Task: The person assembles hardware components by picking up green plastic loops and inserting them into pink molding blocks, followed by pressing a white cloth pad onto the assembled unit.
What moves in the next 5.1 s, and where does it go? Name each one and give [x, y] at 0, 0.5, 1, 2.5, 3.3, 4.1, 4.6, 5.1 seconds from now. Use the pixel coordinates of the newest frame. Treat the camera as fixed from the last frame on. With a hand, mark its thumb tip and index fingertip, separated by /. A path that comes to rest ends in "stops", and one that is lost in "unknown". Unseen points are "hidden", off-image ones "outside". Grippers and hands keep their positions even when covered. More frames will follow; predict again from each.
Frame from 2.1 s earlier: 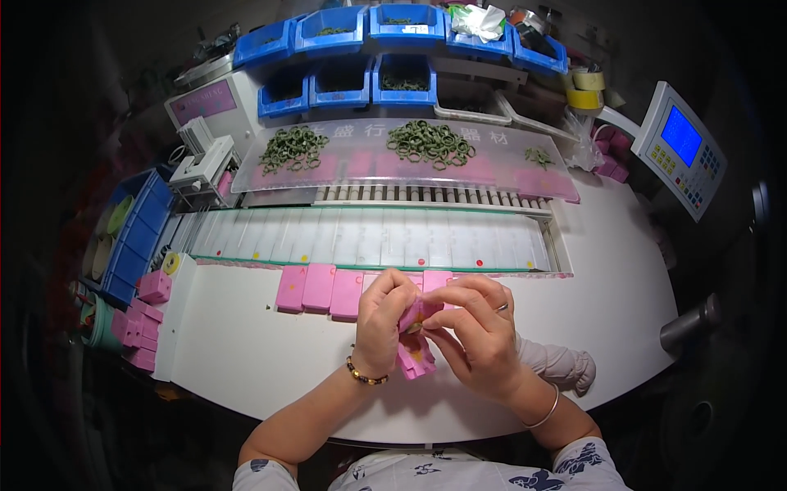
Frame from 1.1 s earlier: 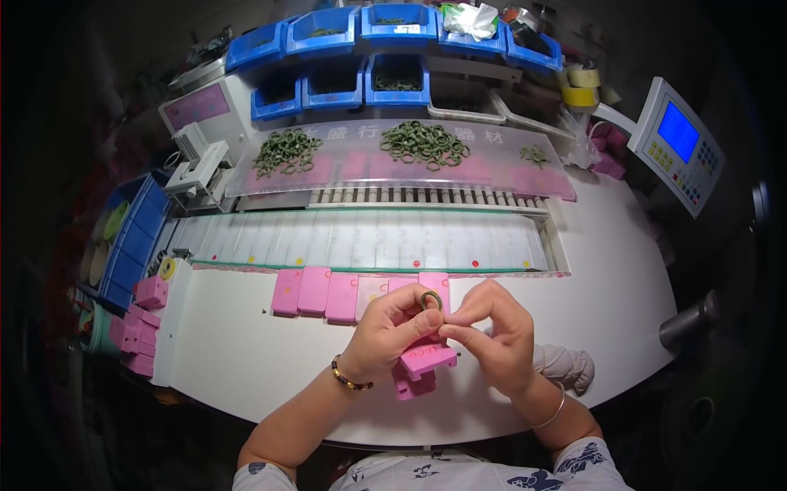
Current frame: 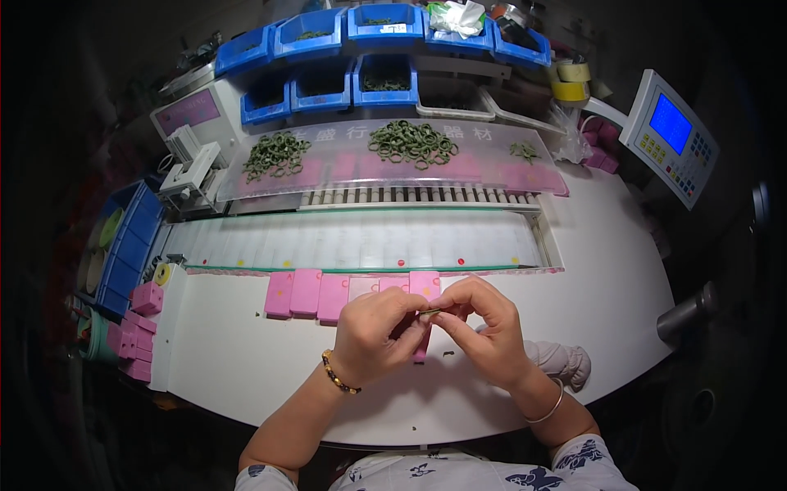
pink rubber mold block: [418, 346] [420, 359] [422, 360] [275, 103] [418, 337] [389, 340] [421, 357] [384, 310]
white cloth pad: [556, 363] [556, 363] [556, 363] [556, 363] [556, 363] [521, 358] [508, 336] [459, 381]
green ring: [429, 312] [451, 290] [444, 294] hidden hidden hidden hidden hidden
left hand: [422, 317]/[426, 306] [431, 321]/[431, 316] [432, 320]/[431, 319] [284, 50]/[296, 88] [422, 281]/[440, 299] [375, 276]/[423, 302] [403, 288]/[441, 301] [334, 305]/[374, 263]
right hand: [438, 316]/[437, 304] [459, 297]/[456, 298] [451, 302]/[447, 301] [464, 330]/[461, 310] [416, 376]/[400, 352] [509, 370]/[500, 328] [498, 347]/[472, 323] [462, 380]/[417, 362]

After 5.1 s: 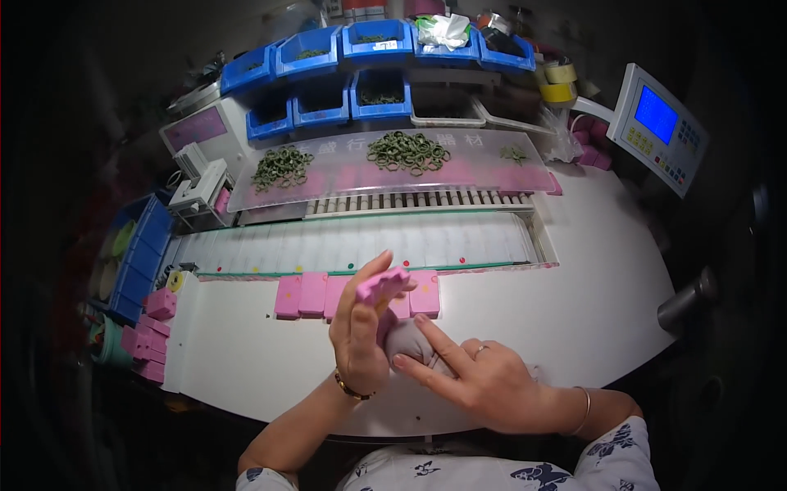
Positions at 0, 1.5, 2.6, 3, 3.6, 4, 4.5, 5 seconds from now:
pink rubber mold block: [386, 301] [383, 356] [216, 229] stops
white cloth pad: [455, 362] [527, 320] stops
blue plastic bin of green rings: [248, 70] [248, 70] [248, 70] [252, 66] [232, 51] [227, 151] [359, 348] [378, 365]
left hand: [341, 297]/[376, 262] [376, 375]/[389, 337] [239, 124]/[235, 130] [249, 77]/[251, 88] [219, 67]/[223, 70] [214, 206]/[224, 195] [342, 412]/[343, 394] [368, 429]/[365, 408]
right hand: [461, 367]/[417, 348] [415, 347]/[408, 318] [510, 385]/[510, 378] [511, 383]/[512, 374] [510, 382]/[511, 372] [512, 369]/[513, 360] [460, 321]/[453, 308] [443, 346]/[436, 347]

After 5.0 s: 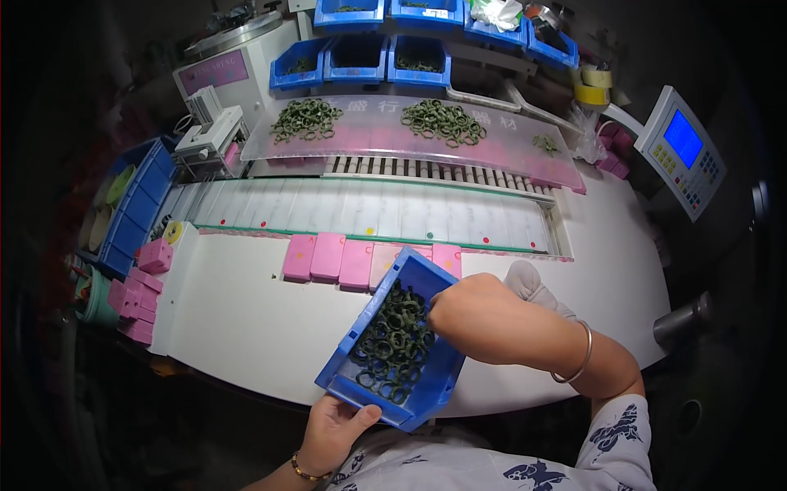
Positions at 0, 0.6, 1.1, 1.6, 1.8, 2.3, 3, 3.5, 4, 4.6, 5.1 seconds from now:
blue plastic bin of green rings: [396, 340] [393, 339] [327, 297] [302, 278] [281, 262] [237, 5] [284, 2] [285, 13] stops
left hand: [375, 408]/[372, 385] [368, 405]/[368, 385] [313, 375]/[311, 346] [295, 366]/[291, 336] [272, 349]/[274, 322] [223, 40]/[233, 39] [271, 8]/[273, 13] [276, 24]/[274, 39] [276, 19]/[282, 31] [278, 23]/[283, 27] [283, 24]/[286, 39]
right hand: [462, 325]/[453, 325] [453, 311]/[449, 311] [439, 168]/[434, 153] [373, 50]/[386, 45] [385, 64]/[391, 61] [524, 238]/[516, 231] [570, 293]/[568, 280] [552, 294]/[550, 281] [545, 296]/[544, 281] [543, 289]/[540, 276] [510, 301]/[507, 281]

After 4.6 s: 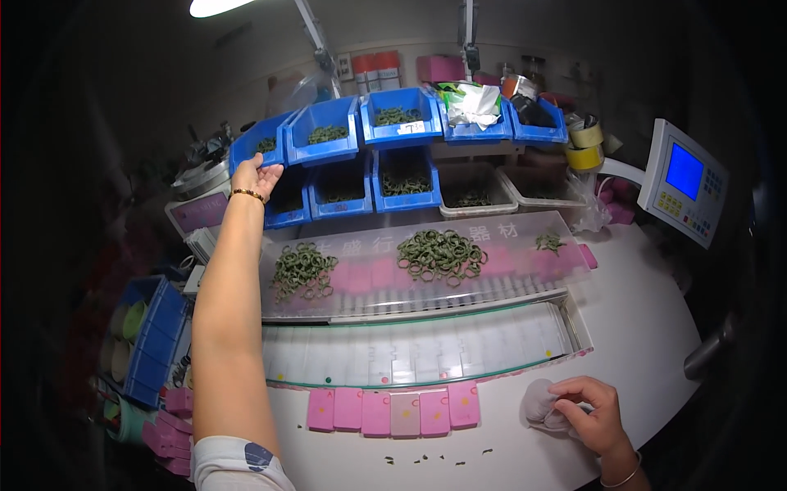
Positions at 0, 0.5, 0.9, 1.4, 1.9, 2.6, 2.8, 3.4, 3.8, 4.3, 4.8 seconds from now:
pink rubber mold block: [464, 404] [464, 404] [466, 407] [475, 409] [472, 428] [450, 428] [441, 438] [425, 423] [458, 463] [458, 450] [450, 469]
green double-loop piece: hidden hidden hidden hidden hidden [446, 412] [433, 418] [460, 448] [472, 408] [469, 419] [461, 419]
left hand: [258, 153]/[263, 156] [261, 157]/[268, 172] [391, 304]/[393, 303] [455, 396]/[472, 384] [482, 455]/[486, 387] [435, 401]/[439, 393] [423, 391]/[433, 401] [403, 383]/[425, 402] [464, 417]/[476, 413] [463, 426]/[466, 418] [465, 429]/[466, 430]
right hand: [561, 403]/[557, 392] [527, 429]/[522, 412] [472, 426]/[469, 384] [478, 430]/[484, 374] [462, 453]/[476, 410] [454, 465]/[452, 445] [448, 474]/[441, 453] [476, 444]/[481, 437] [489, 421]/[492, 415] [477, 434]/[480, 428] [493, 416]/[495, 420]

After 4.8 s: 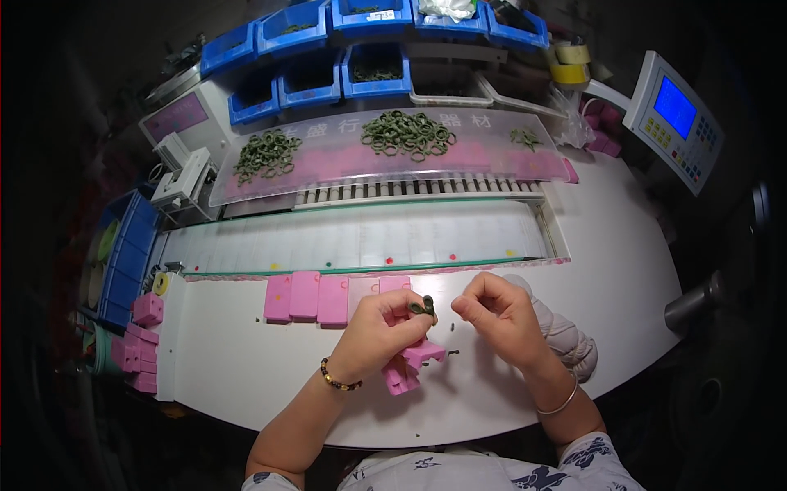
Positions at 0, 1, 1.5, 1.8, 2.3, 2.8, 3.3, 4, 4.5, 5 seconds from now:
pink rubber mold block: [411, 366] [418, 368] [419, 370] [414, 374] [414, 356] [429, 335] [422, 310] [433, 318] [437, 348] [389, 327]
white cloth pad: [556, 331] [556, 331] [556, 331] [556, 331] [556, 331] [556, 331] [556, 331] [535, 331] [519, 337] [505, 350]
green double-loop piece: [423, 307] [440, 301] [440, 306] [436, 314] hidden hidden hidden hidden hidden hidden
left hand: [428, 319]/[429, 321] [440, 322]/[437, 325] [441, 327]/[434, 328] [440, 334]/[434, 336] [433, 309]/[435, 309] [413, 285]/[428, 302] [407, 256]/[429, 281] [414, 259]/[459, 285] [411, 284]/[449, 311] [342, 299]/[388, 278]
right hand: [458, 304]/[461, 313] [465, 283]/[440, 286] [465, 285]/[439, 292] [443, 312]/[435, 313] [498, 147]/[488, 141] [441, 365]/[419, 341] [442, 363]/[421, 342] [520, 351]/[505, 291] [490, 353]/[457, 325] [488, 363]/[448, 332]

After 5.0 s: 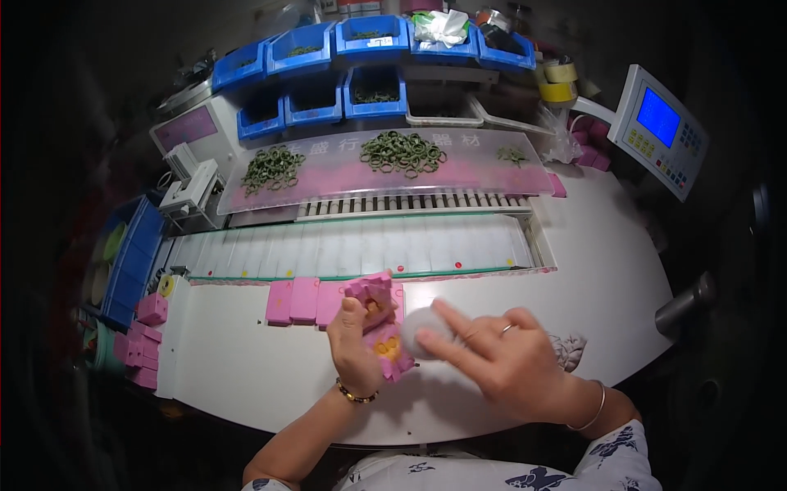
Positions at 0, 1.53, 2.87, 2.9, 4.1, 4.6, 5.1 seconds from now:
pink rubber mold block: [381, 325] [407, 292] [420, 298] [420, 298] [399, 327] [414, 353] [406, 338]
white cloth pad: [486, 342] [541, 323] stops
green double-loop piece: hidden hidden hidden hidden [391, 318] [428, 280] [422, 296]
left hand: [339, 298]/[381, 283] [420, 318]/[399, 290] [435, 326]/[430, 254] [432, 329]/[430, 257] [383, 278]/[391, 298] [418, 292]/[436, 300] [412, 307]/[416, 303]
right hand: [472, 357]/[433, 326] [413, 287]/[426, 275] [423, 322]/[426, 272] [424, 321]/[425, 275] [411, 323]/[406, 309] [442, 295]/[450, 288] [429, 319]/[431, 312]

